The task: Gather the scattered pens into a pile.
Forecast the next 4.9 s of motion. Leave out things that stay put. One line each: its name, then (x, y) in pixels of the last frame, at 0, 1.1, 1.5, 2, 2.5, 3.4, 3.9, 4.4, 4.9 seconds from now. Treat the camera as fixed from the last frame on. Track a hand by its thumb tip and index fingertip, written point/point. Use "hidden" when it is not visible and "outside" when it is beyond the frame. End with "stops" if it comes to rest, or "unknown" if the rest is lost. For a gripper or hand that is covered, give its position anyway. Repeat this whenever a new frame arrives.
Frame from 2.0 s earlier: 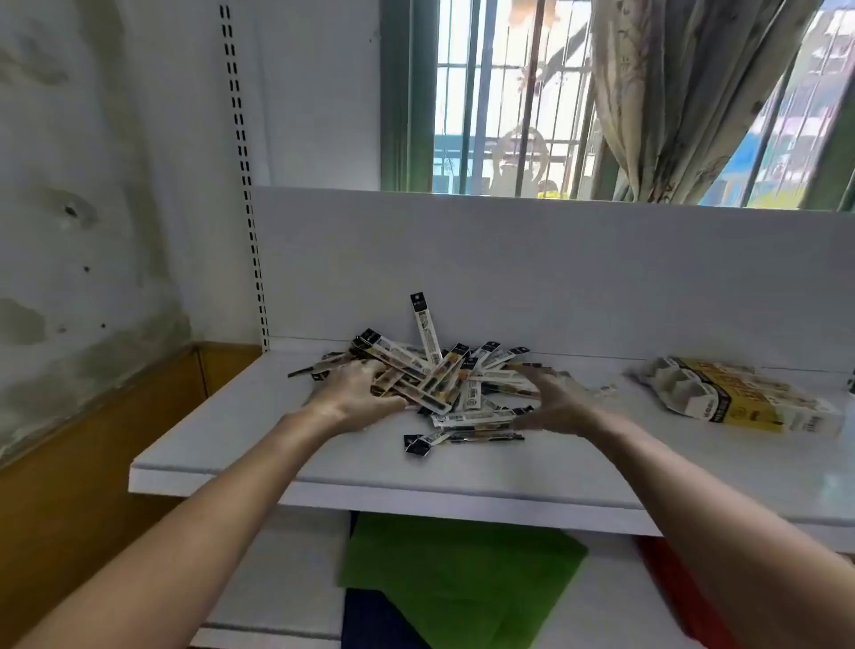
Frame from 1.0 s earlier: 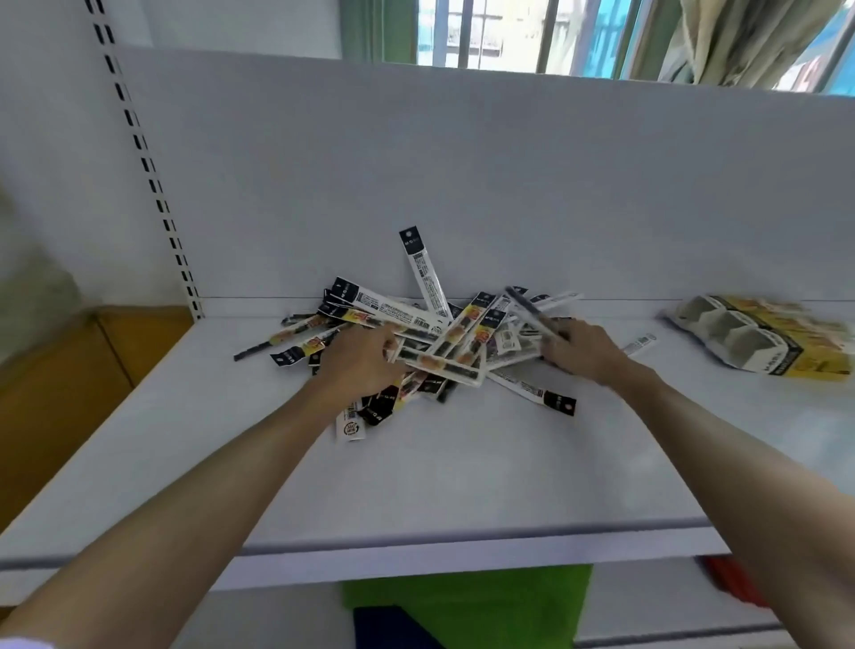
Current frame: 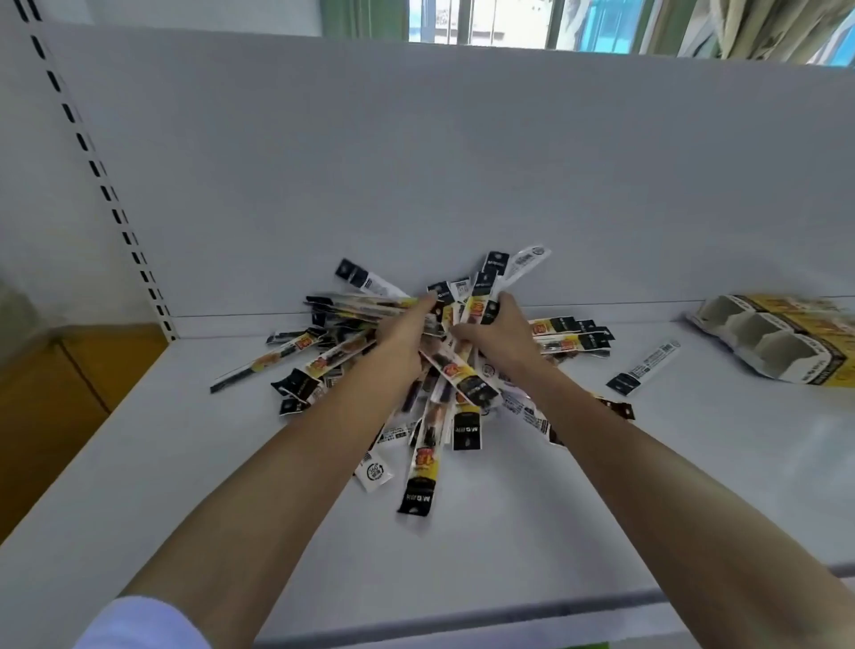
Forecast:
pile of packaged pens: (434, 359) (473, 371) (473, 371) (417, 368) (414, 369) (431, 375) (427, 389) (413, 390) (421, 398)
thick bundle of packaged pens: (448, 328) (410, 314) (380, 370) (245, 419) (251, 459) (361, 431) (381, 443) (365, 440) hidden
pen in white sleeve: hidden (657, 411) (657, 411) (657, 411) (657, 411) (657, 411) (657, 411) (657, 411) (628, 412)
left hand: (442, 288)/(422, 310) (428, 287)/(395, 299) (397, 334)/(373, 332) (247, 371)/(227, 384) (249, 412)/(220, 420) (409, 399)/(374, 408) (284, 395)/(266, 391) (300, 390)/(276, 432) (463, 515)/(450, 396)
right hand: (450, 327)/(477, 307) (400, 271)/(385, 266) (424, 294)/(439, 273) (409, 418)/(380, 373) (302, 390)/(368, 345) (331, 392)/(332, 390) (359, 465)/(344, 387) (354, 472)/(346, 383) (604, 405)/(581, 400)

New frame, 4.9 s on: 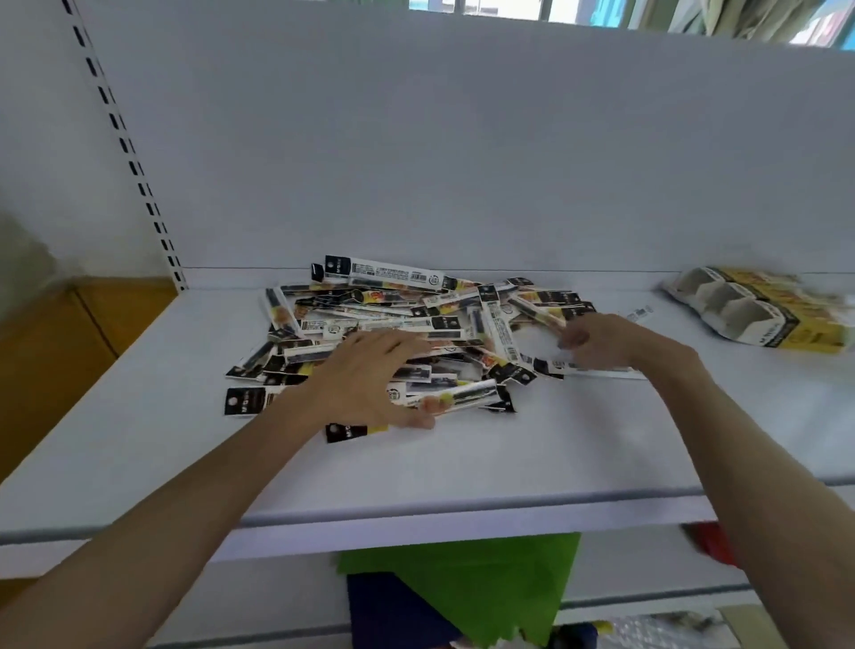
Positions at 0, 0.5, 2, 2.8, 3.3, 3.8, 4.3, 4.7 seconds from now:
pile of packaged pens: (407, 341) (411, 334) (394, 350) (407, 334) (408, 336) (410, 343) (390, 353) (394, 347)
left hand: (437, 428)/(434, 340) (417, 405)/(396, 316) (456, 418)/(412, 359) (470, 403)/(448, 336) (479, 381)/(445, 302) (391, 286)/(381, 266) (313, 331)/(259, 330) (242, 288)/(245, 274)
right hand: (573, 354)/(554, 351) (470, 330)/(502, 342) (376, 319)/(383, 321) (509, 312)/(501, 287) (477, 326)/(490, 286) (465, 257)/(480, 231) (395, 322)/(390, 277) (433, 286)/(421, 270)

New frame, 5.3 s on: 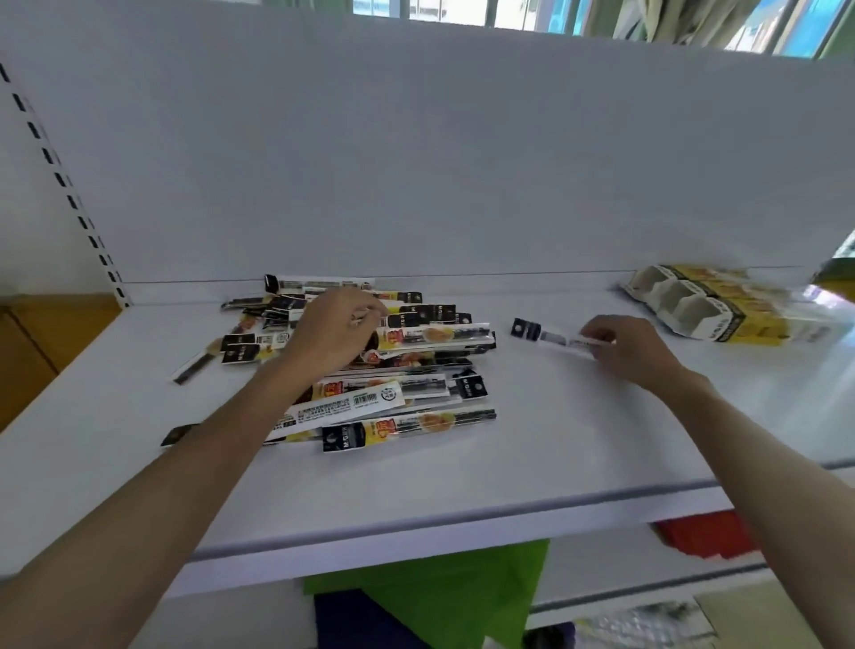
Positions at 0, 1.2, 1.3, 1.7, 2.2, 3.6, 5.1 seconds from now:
pile of packaged pens: (367, 361) (351, 360) (358, 358) (367, 360) (346, 363) (353, 374) (309, 338)
left hand: (376, 305)/(387, 307) (281, 341)/(251, 314) (257, 388)/(224, 365) (356, 426)/(286, 354) (436, 456)/(360, 320) (334, 475)/(293, 348) (333, 382)/(298, 319)
right hand: (595, 349)/(581, 343) (373, 293)/(371, 282) (395, 291)/(391, 284) (433, 307)/(435, 301) (375, 278)/(386, 264) (471, 334)/(466, 325) (301, 292)/(307, 305)

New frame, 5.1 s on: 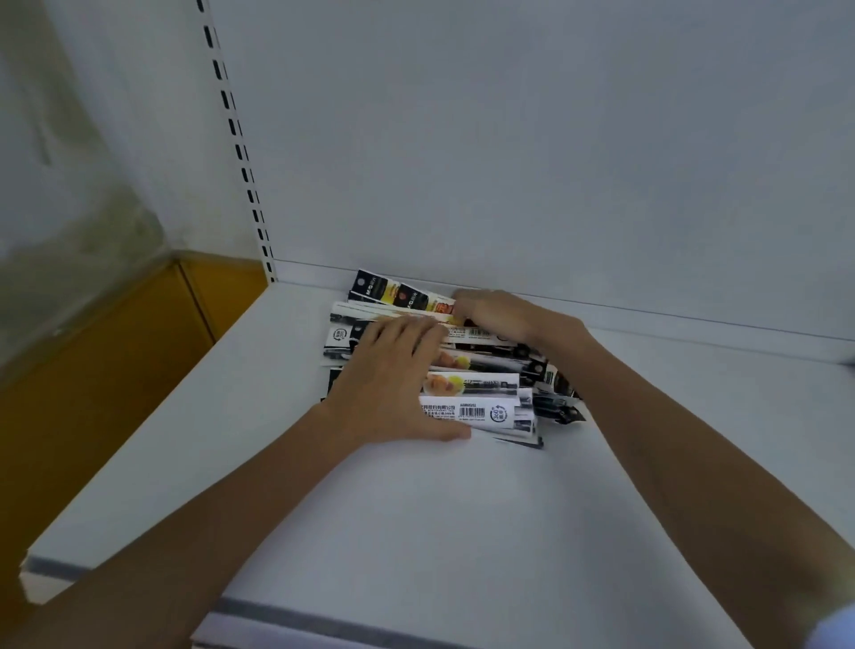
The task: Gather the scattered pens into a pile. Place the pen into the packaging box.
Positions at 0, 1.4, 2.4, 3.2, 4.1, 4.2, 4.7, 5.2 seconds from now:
pile of packaged pens: (448, 361) (487, 346) (472, 353) (492, 338) stops
small bunch of packaged pens: hidden hidden hidden (390, 368) (270, 390) (292, 404) (309, 395) (700, 527)
left hand: (474, 430)/(438, 337) (472, 434)/(436, 285) (390, 280)/(373, 273) (410, 333)/(432, 349) (283, 363)/(307, 374) (305, 350)/(339, 373) (343, 372)/(363, 377) (772, 519)/(754, 552)
right hand: (446, 305)/(450, 322) (615, 309)/(623, 280) (593, 318)/(608, 329) (390, 385)/(383, 344) (399, 362)/(397, 374) (365, 385)/(365, 395) (424, 483)/(420, 477) (822, 479)/(838, 467)

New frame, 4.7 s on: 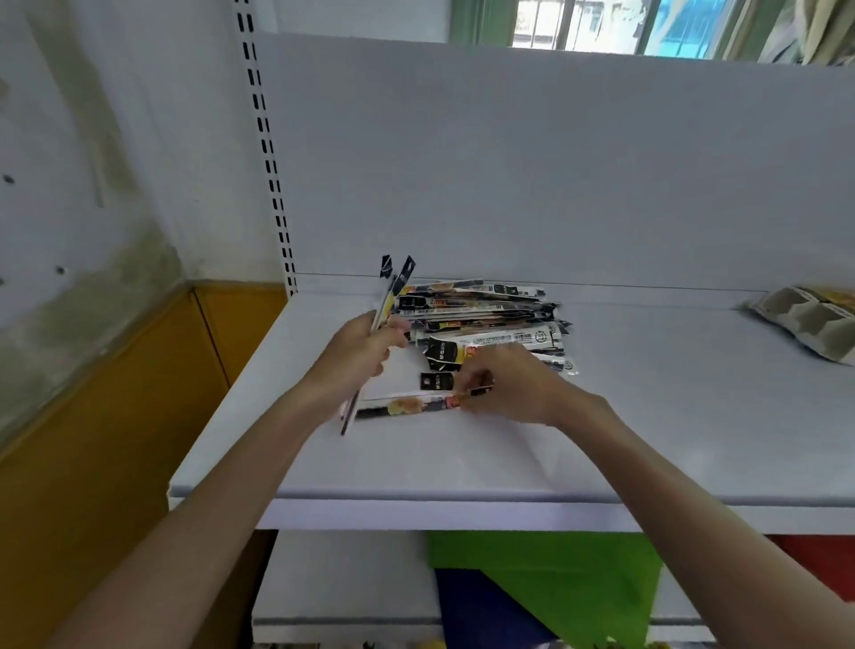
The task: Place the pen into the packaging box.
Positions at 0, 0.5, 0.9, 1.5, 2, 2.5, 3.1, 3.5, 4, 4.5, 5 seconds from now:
small bunch of packaged pens: (375, 341) (650, 380) outside outside outside outside hidden hidden hidden hidden hidden
yellow and white pen box: (836, 340) (836, 340) (836, 340) (836, 340) outside outside outside outside outside outside outside
left hand: (399, 322)/(414, 323) (688, 363)/(682, 386) outside outside outside outside outside outside outside outside (801, 625)/(713, 561)
right hand: (463, 402)/(459, 400) (709, 333)/(715, 324) outside outside outside outside outside outside outside outside (657, 426)/(614, 355)

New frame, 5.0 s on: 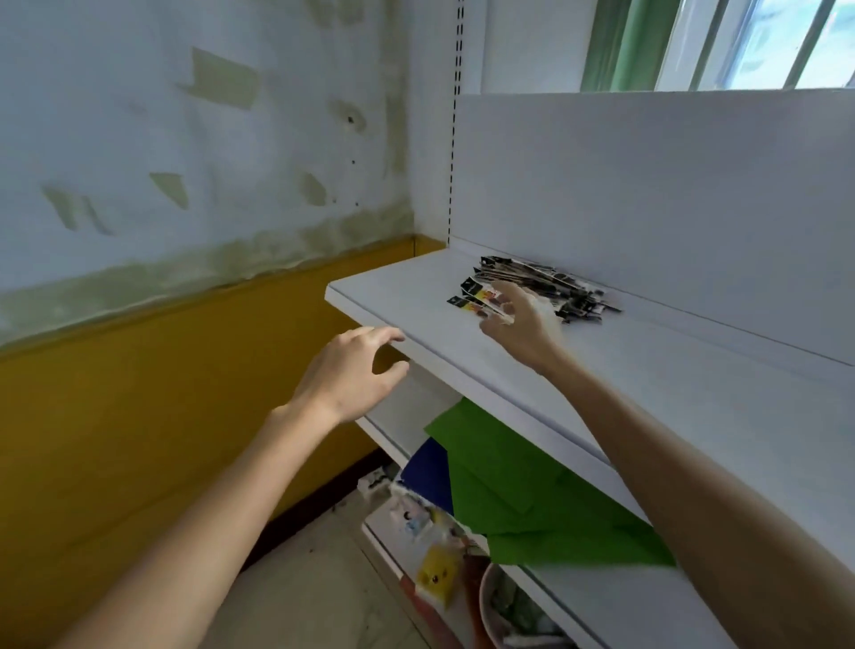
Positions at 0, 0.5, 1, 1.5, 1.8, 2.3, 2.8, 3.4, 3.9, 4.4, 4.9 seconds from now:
small bunch of packaged pens: hidden hidden (466, 274) (417, 278) (427, 272) (425, 267) (449, 268) (614, 307) outside outside (848, 398)
left hand: (407, 353)/(406, 327) (451, 315)/(454, 300) (469, 265)/(467, 268) (418, 261)/(426, 252) (440, 253)/(441, 255) (432, 245)/(438, 247) (459, 250)/(467, 255) (624, 287)/(622, 292) outside outside (841, 379)/(839, 381)
right hand: (483, 319)/(494, 280) (501, 303)/(516, 291) (475, 296)/(477, 290) (507, 300)/(513, 295) (452, 258)/(455, 260) (479, 313)/(489, 309) (448, 262)/(448, 266) (795, 414)/(831, 407) unknown

